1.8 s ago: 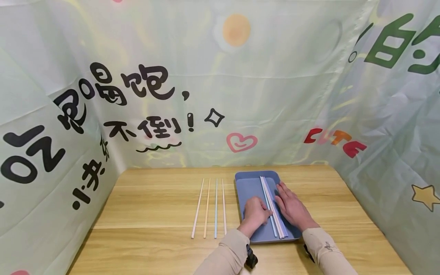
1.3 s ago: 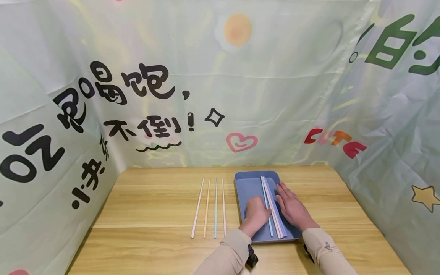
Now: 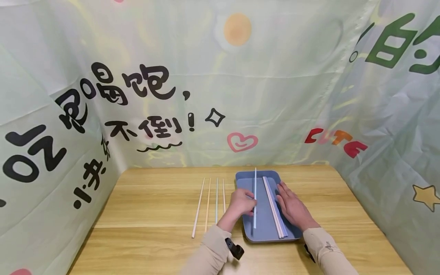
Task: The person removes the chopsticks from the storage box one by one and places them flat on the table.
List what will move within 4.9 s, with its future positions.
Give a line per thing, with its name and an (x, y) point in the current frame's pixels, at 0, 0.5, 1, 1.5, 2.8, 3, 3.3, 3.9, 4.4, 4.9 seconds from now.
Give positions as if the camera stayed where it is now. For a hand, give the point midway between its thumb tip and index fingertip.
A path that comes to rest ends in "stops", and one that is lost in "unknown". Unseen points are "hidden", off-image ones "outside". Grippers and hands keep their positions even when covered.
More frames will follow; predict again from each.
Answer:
light blue chopstick: (255, 198) (235, 193) (217, 194) (200, 198) (190, 206) stops
left hand: (259, 203) (240, 198) (221, 197) (204, 201) (192, 209) (192, 210) (193, 208) (214, 193) (244, 195) (263, 201)

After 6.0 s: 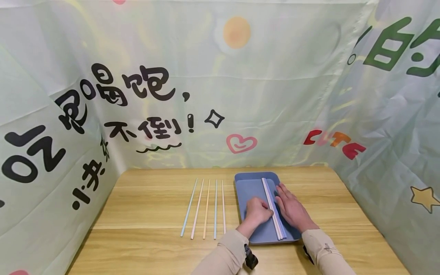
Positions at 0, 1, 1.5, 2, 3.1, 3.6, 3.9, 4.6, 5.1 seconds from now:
pale pink chopstick: (271, 209) (271, 210) (268, 209) (266, 209) (251, 197) (240, 194) (230, 193) (202, 194) (186, 200)
left hand: (276, 212) (276, 212) (272, 215) (272, 215) (257, 199) (244, 197) (234, 195) (205, 196) (189, 203)

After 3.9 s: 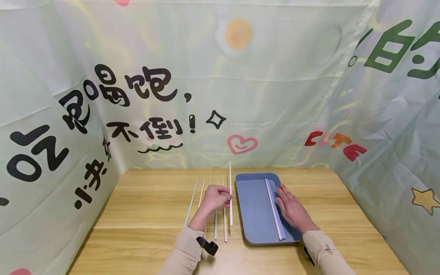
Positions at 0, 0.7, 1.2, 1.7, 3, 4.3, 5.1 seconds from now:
pale pink chopstick: (231, 193) (203, 194) (187, 200) (182, 205) stops
left hand: (235, 196) (206, 196) (190, 203) (184, 207) (185, 209) (241, 192) (277, 208)

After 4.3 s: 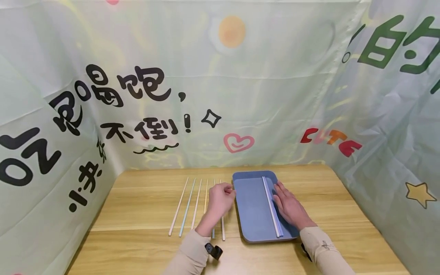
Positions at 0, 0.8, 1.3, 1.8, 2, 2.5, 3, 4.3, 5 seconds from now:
pale pink chopstick: (271, 206) (271, 206) (270, 207) (270, 207) (270, 207) (268, 207) (265, 207) (254, 194) (238, 190)
left hand: (237, 191) (273, 206) (276, 211) (277, 213) (277, 213) (274, 214) (270, 214) (260, 203) (242, 197)

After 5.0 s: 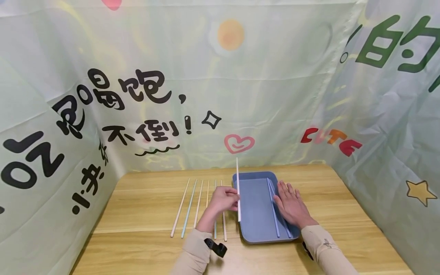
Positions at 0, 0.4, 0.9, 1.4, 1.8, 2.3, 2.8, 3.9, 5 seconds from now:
pale pink chopstick: (239, 190) (209, 191) (184, 196) (171, 204) (170, 207) (172, 207) hidden (172, 207) (172, 207)
left hand: (243, 198) (213, 197) (187, 203) (173, 211) (172, 214) (172, 214) (199, 192) (279, 219) (276, 221)

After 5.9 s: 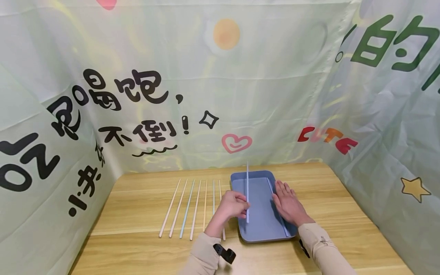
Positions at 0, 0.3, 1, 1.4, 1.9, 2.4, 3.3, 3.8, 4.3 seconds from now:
purple-blue chopstick: (247, 192) (231, 191) (188, 196) (164, 201) (160, 206) stops
left hand: (253, 205) (235, 203) (189, 203) (164, 209) (159, 215) (158, 218) (179, 196) (249, 203) (275, 220)

